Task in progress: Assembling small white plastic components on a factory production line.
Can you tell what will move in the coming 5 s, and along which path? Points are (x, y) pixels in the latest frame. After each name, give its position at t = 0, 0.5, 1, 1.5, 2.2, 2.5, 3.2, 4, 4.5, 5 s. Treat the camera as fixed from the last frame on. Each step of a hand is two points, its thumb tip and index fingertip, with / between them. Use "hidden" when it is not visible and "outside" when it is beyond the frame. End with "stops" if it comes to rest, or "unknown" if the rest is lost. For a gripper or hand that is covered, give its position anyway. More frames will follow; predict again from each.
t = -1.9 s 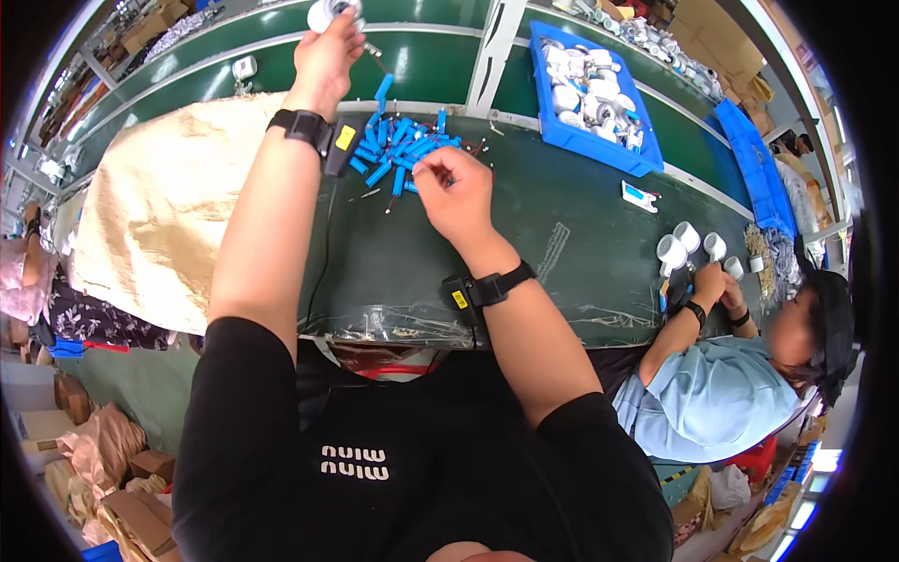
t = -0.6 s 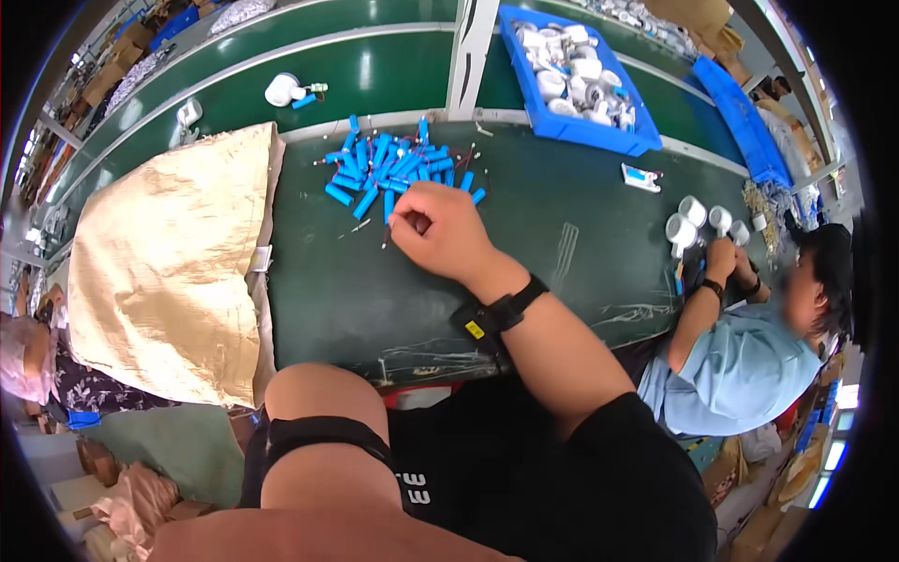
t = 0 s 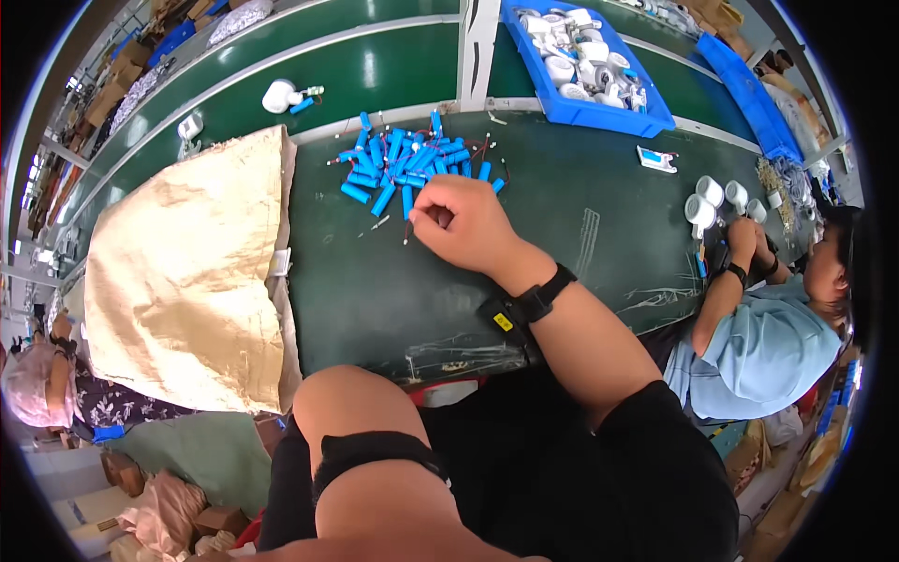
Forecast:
blue cylindrical battery: hidden hidden hidden hidden hidden (478, 180) (513, 261) (508, 276) (512, 291) (470, 329)
flat white plastic handle shell: hidden hidden hidden hidden hidden hidden (452, 324) (481, 320) (465, 331) (460, 333)
left hand: outside outside outside/(629, 532) (445, 445)/(483, 387) (79, 388)/(83, 365) (269, 273)/(262, 268) (448, 352)/(450, 338) (467, 333)/(471, 331) (442, 315)/(446, 313) (427, 374)/(431, 376)
right hand: (418, 209)/(429, 211) (420, 204)/(429, 206) (420, 209)/(429, 212) (442, 170)/(448, 174) (470, 193)/(480, 173) (468, 175)/(473, 182) (508, 273)/(525, 265) (522, 289)/(522, 281) (512, 303)/(510, 286) (486, 344)/(469, 330)

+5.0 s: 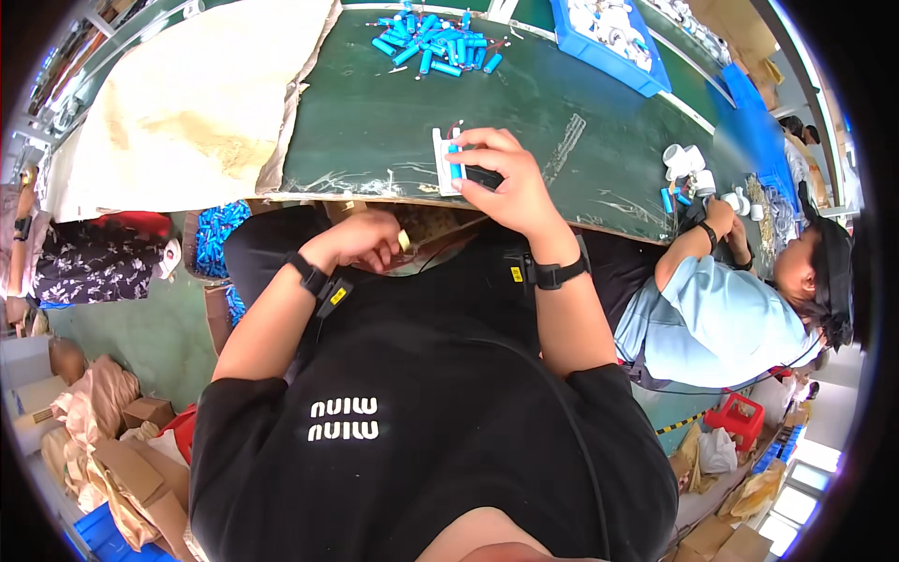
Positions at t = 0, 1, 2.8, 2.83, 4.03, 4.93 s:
flat white plastic handle shell: (445, 162) hidden (424, 151) (424, 152) (428, 150) (514, 181)
left hand: (395, 233)/(397, 237) (327, 186)/(303, 212) (402, 157)/(406, 151) (403, 156)/(408, 149) (409, 156)/(411, 155) (355, 228)/(355, 236)
right hand: (465, 183)/(455, 158) (437, 157)/(423, 137) (428, 176)/(429, 124) (428, 176)/(431, 123) (431, 174)/(447, 95) (527, 212)/(541, 146)

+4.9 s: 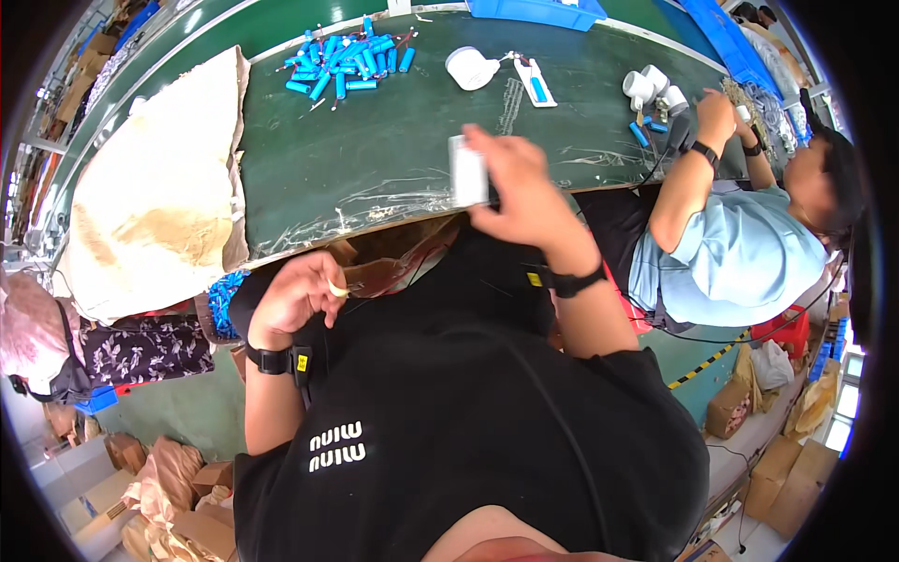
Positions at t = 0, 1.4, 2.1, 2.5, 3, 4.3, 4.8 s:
flat white plastic handle shell: (468, 171) (611, 105) stops
white round housing with wired handle: (472, 67) (368, 46) (305, 53) (316, 51) (308, 52) (289, 26) (224, 5)
left hand: (323, 272)/(328, 278) (380, 71)/(366, 29) (282, 57)/(327, 40) (284, 59)/(318, 39) (270, 59)/(331, 34) (291, 34)/(284, 16) outside/(242, 1)
right hand: (488, 201)/(476, 129) (399, 23)/(367, 39) (360, 102)/(355, 91) (366, 98)/(363, 88) (367, 96)/(363, 87) (354, 78)/(358, 82) (345, 84)/(365, 91)

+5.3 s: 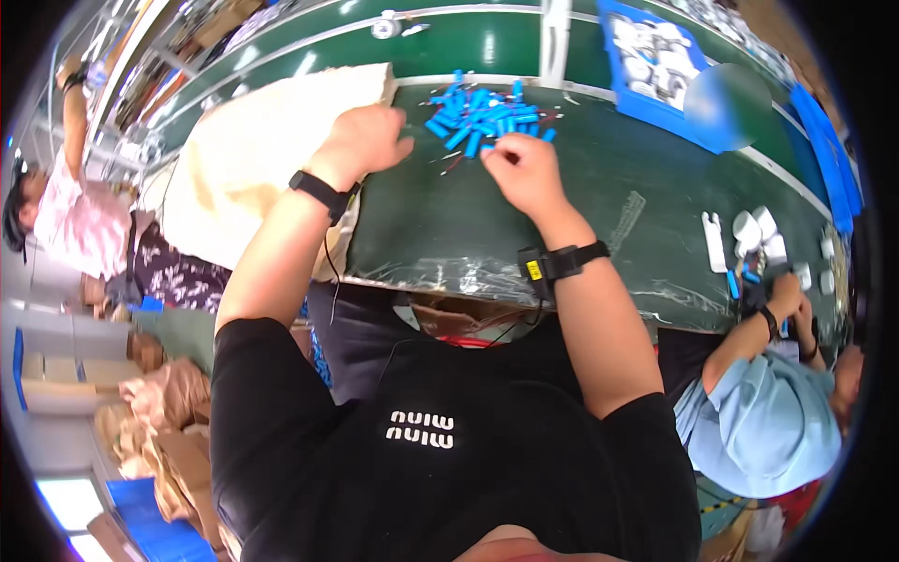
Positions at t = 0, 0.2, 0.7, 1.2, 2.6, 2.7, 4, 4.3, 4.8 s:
large beige woven sack: (253, 162) (241, 178) (204, 212) (238, 183) (267, 185) stops
white round housing with wired handle: hidden hidden hidden hidden (276, 158) (281, 153) (435, 82) (439, 94) (450, 105)
left hand: (402, 142)/(395, 132) (341, 201)/(338, 178) (258, 202)/(263, 214) (277, 209)/(282, 214) (283, 158)/(265, 132) (283, 161)/(266, 134) (396, 77)/(440, 70) (388, 88)/(433, 70) (409, 85)/(452, 84)
right hand: (483, 156)/(496, 165) (472, 152)/(487, 162) (460, 182)/(455, 174) (326, 238)/(326, 227) (498, 240)/(488, 205) (502, 236)/(491, 203) (450, 178)/(454, 140) (499, 166)/(491, 123) (469, 160)/(484, 128)

